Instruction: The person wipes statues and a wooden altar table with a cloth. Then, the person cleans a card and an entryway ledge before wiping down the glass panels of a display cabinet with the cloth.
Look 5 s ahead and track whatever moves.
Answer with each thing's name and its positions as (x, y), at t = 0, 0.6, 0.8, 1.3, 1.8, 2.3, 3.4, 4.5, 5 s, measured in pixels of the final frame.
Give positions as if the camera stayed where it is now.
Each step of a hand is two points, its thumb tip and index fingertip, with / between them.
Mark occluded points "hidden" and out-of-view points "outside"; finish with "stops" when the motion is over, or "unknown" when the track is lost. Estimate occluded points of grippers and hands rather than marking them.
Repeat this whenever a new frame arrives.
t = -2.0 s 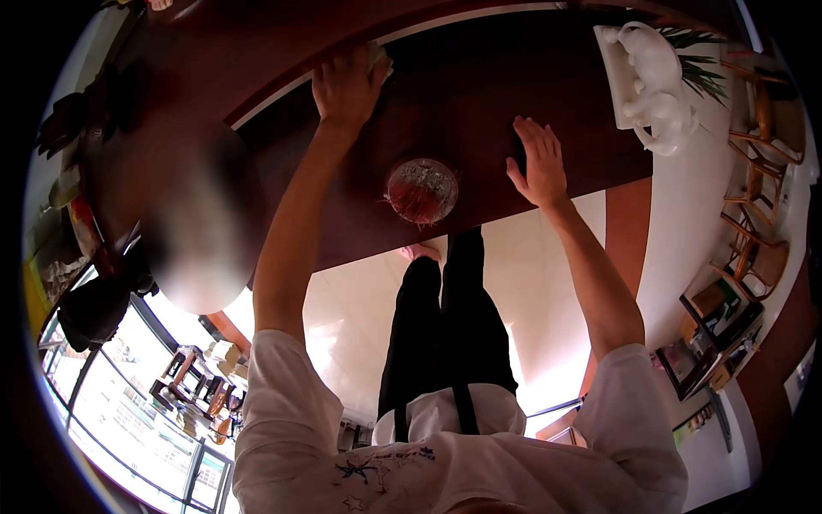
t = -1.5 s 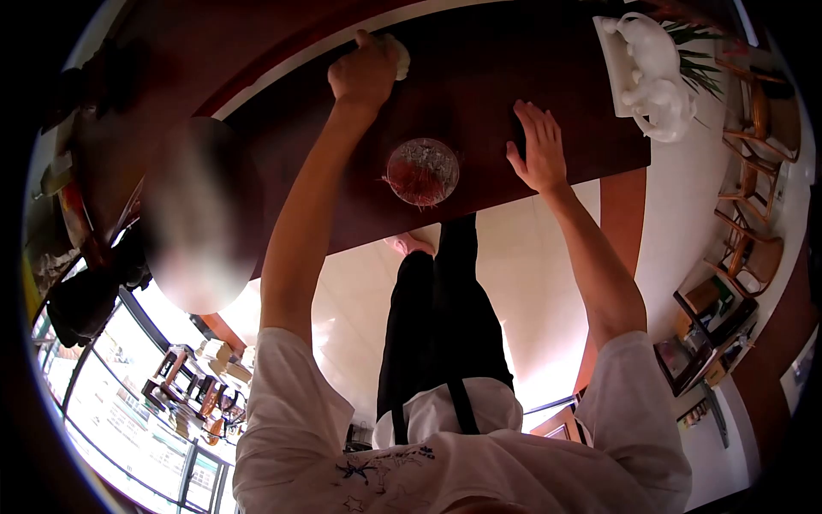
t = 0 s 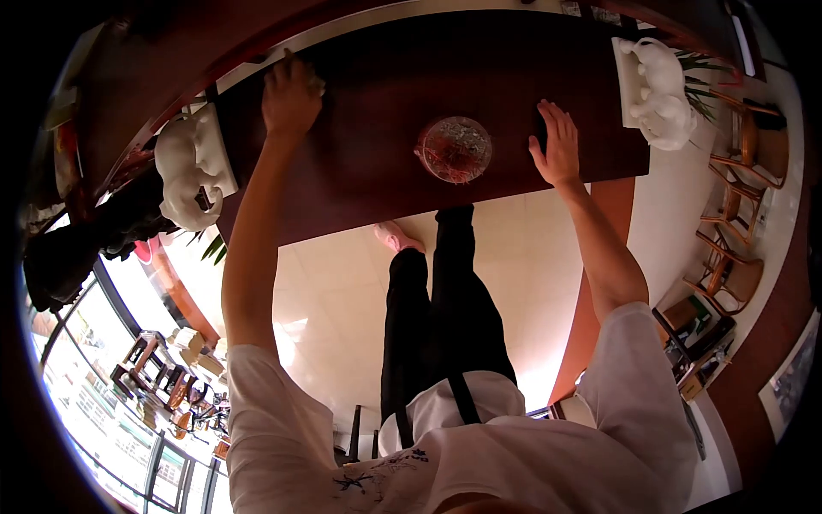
beige cleaning cloth: (308, 80) (341, 182) (322, 130) (366, 168) (375, 163) (369, 195) (258, 206) (232, 178) (246, 171)
left hand: (312, 82)/(299, 63) (353, 204)/(344, 176) (330, 139)/(314, 115) (382, 199)/(382, 176) (400, 191)/(386, 167) (390, 221)/(375, 197) (238, 231)/(231, 215) (209, 222)/(220, 225) (209, 224)/(222, 226)
right hand: (533, 135)/(543, 105) (468, 175)/(470, 96) (468, 169)/(472, 91) (403, 297)/(415, 258) (415, 263)/(433, 234) (386, 233)/(369, 199) (261, 206)/(252, 172) (240, 177)/(215, 162) (255, 179)/(235, 163)

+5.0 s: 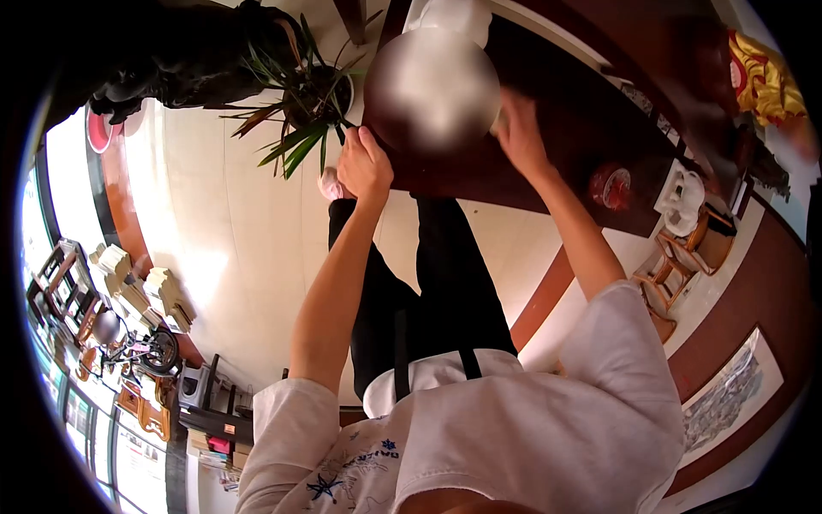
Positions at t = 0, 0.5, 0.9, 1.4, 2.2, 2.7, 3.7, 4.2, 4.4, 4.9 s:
beige cleaning cloth: (498, 116) (360, 153) (357, 4) (442, 141) (459, 81) (489, 146) (506, 149) (478, 18) (433, 58) (408, 155)
left hand: (363, 129)/(362, 139) (283, 243)/(299, 237) (259, 252)/(272, 250) (330, 173)/(338, 151) (408, 98)/(420, 62) (412, 96)/(424, 56) (411, 99)/(423, 57) (451, 121)/(415, 75) (461, 122)/(409, 74) (451, 147)/(446, 111)
right hand: (495, 128)/(497, 100) (360, 169)/(362, 137) (365, 20)/outside (418, 142)/(454, 109) (438, 109)/(475, 68) (467, 156)/(500, 120) (489, 149)/(515, 130) (453, 35)/(482, 3) (440, 69)/(437, 34) (431, 157)/(419, 129)

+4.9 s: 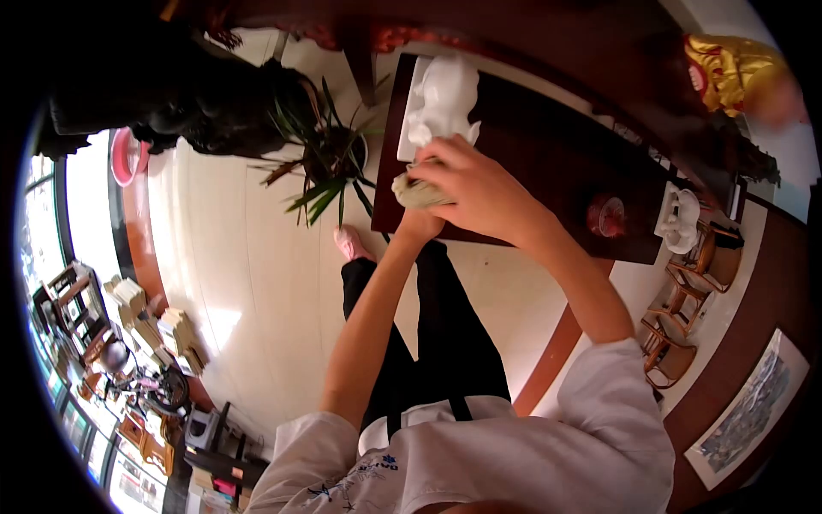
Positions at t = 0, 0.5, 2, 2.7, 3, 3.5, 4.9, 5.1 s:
beige cleaning cloth: (419, 190) (477, 262) outside (716, 154) (705, 134) (734, 192) (738, 185) (738, 159)
left hand: (455, 189)/(448, 159) (420, 219)/(402, 178) (257, 326)/(267, 323) (340, 373)/(347, 374) (526, 225)/(520, 206) (666, 135)/(672, 88) (669, 136)/(669, 83) (667, 134)/(668, 81)
right hand: (436, 192)/(426, 169) (474, 275)/(485, 241) outside (704, 152)/(713, 151) (693, 146)/(703, 134) (730, 192)/(734, 196) (734, 191)/(740, 185) (734, 168)/(738, 156)

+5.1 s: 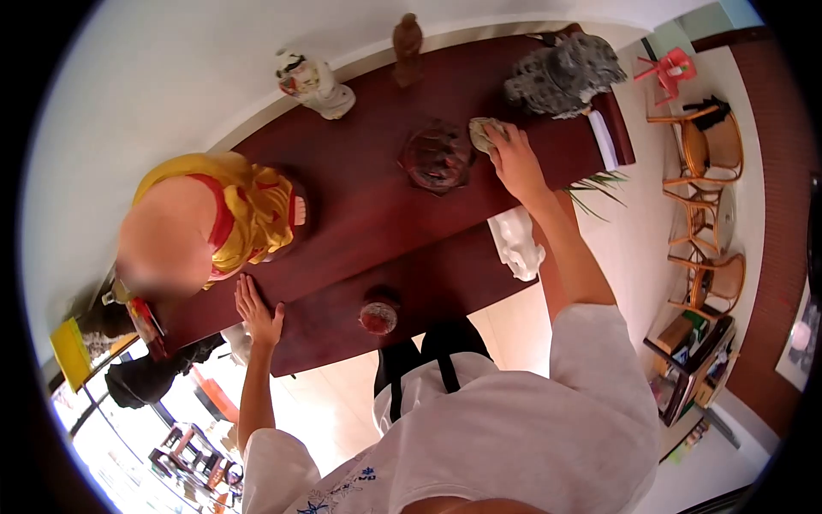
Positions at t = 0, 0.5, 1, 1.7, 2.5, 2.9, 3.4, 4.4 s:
beige cleaning cloth: (485, 134) (431, 101) (411, 107) (336, 198) (344, 192) (344, 192) (344, 192) (273, 134)
right hand: (495, 149)/(489, 123) (435, 109)/(425, 90) (416, 116)/(401, 99) (356, 203)/(334, 191) (387, 50)/(415, 36) (392, 50)/(423, 34) (347, 203)/(351, 160) (270, 150)/(254, 137)

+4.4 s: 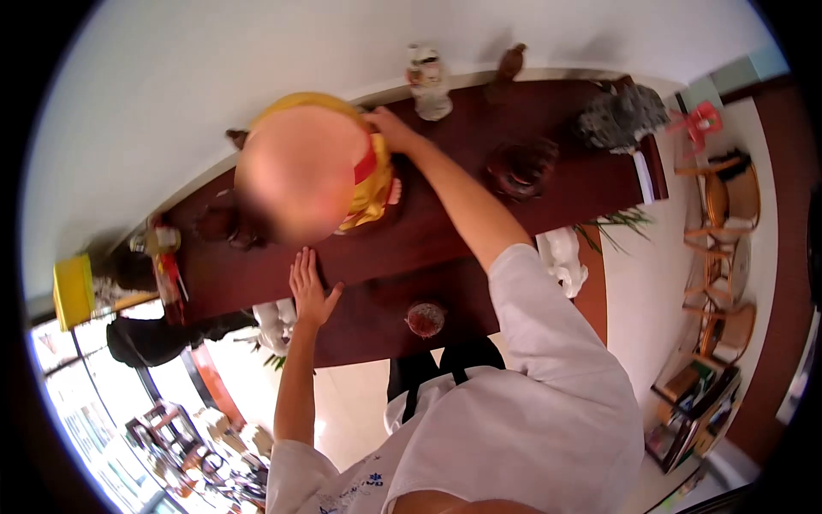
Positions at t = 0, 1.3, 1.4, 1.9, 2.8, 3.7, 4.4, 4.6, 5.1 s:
beige cleaning cloth: (370, 121) (343, 140) (335, 138) (292, 194) (334, 247) (355, 247) (391, 228) (404, 184) hidden
left hand: (340, 284)/(311, 251) (348, 139)/(357, 127) (336, 144)/(342, 133) (300, 208)/(295, 196) (331, 247)/(317, 237) (359, 242)/(336, 239) (359, 223)/(312, 212) (368, 225)/(315, 213) (371, 226)/(339, 216)
right hand: (365, 134)/(352, 119) (431, 184)/(424, 172) (430, 183)/(424, 171) (433, 184)/(426, 172) (427, 180)/(420, 169) (412, 213)/(407, 197) (394, 232)/(400, 211) (413, 177)/(414, 160) (328, 134)/(319, 133)

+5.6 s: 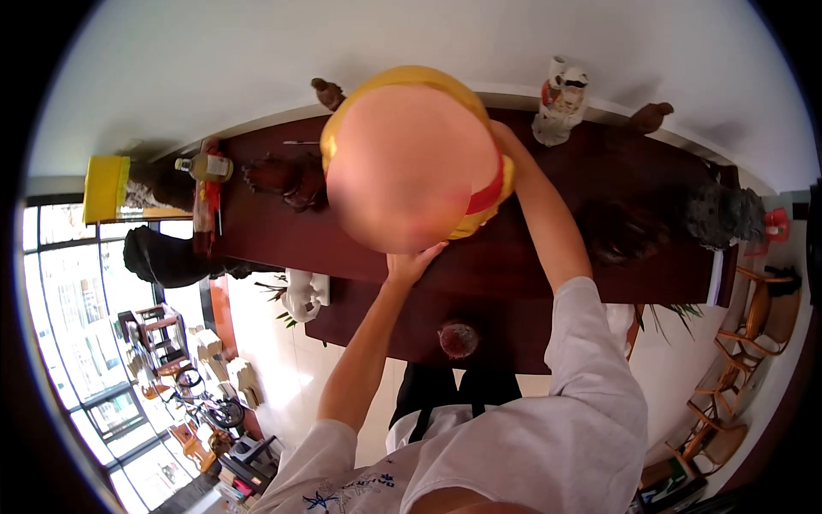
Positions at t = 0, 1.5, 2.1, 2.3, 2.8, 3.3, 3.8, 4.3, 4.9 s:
beige cleaning cloth: hidden (365, 165) (251, 238) (244, 210) (264, 151) (269, 226) (341, 180) (251, 225) (292, 127)
left hand: (445, 240)/(419, 212) (362, 170)/(357, 146) (265, 257)/(259, 239) (256, 220)/(247, 202) (270, 169)/(269, 143) (276, 252)/(277, 222) (352, 215)/(356, 189) (256, 241)/(259, 220) (289, 128)/(307, 122)
right hand: (450, 130)/(438, 120) (414, 243)/(479, 214) (365, 276)/(376, 259) (318, 255)/(319, 238) (318, 245)/(320, 228) (320, 245)/(321, 228) (324, 241)/(337, 219) (328, 238)/(336, 216) (334, 237)/(339, 219)

